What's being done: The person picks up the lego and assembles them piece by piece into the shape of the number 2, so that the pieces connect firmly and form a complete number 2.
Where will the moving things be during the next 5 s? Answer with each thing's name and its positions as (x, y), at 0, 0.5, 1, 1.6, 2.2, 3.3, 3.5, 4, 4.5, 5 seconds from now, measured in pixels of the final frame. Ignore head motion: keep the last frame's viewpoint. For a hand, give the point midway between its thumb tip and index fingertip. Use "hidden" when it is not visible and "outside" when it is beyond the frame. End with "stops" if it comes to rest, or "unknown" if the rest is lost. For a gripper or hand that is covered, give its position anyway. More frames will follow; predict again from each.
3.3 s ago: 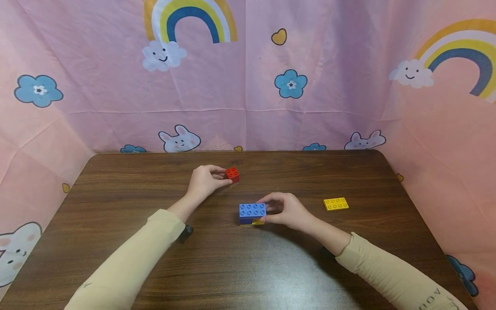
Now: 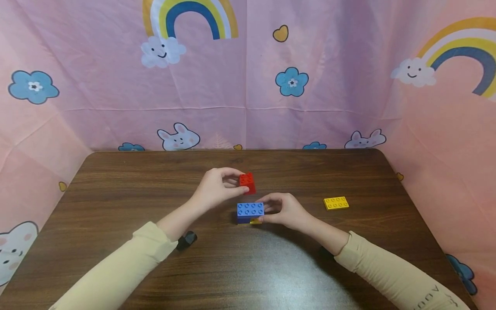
red square lego brick: (246, 183) (252, 189) (255, 199) (257, 200) (258, 202) stops
left hand: (238, 183) (243, 190) (247, 199) (249, 202) (250, 203) (249, 206) stops

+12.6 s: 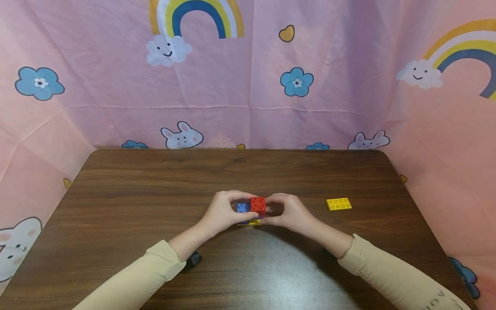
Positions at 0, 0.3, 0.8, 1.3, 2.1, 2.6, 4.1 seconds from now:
right hand: (253, 213) (258, 208) (272, 195) (292, 184) (318, 180) (329, 184) (335, 201)

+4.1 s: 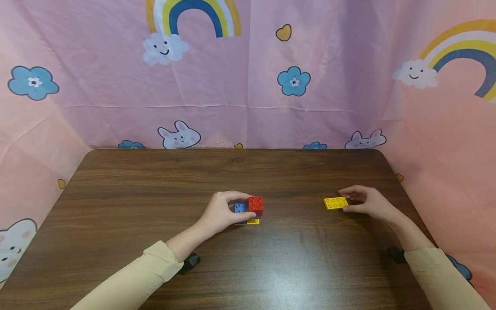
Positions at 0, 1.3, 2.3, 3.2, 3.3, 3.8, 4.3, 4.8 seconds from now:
flat yellow lego plate: (336, 203) (336, 202) (332, 199) (320, 198) (318, 198) (311, 198) (302, 193) (290, 185)
right hand: (333, 200) (331, 201) (328, 201) (316, 198) (315, 199) (306, 199) (296, 194) (285, 187)

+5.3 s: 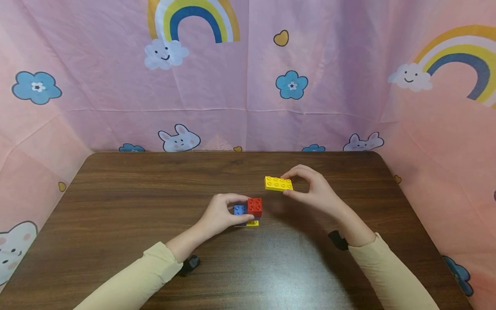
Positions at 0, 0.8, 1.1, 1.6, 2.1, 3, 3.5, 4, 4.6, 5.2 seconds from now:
flat yellow lego plate: (279, 184) (266, 187) (262, 188) (254, 194) (249, 200) (248, 201) stops
right hand: (274, 186) (263, 188) (259, 190) (250, 196) (245, 200) (244, 203) (245, 205) stops

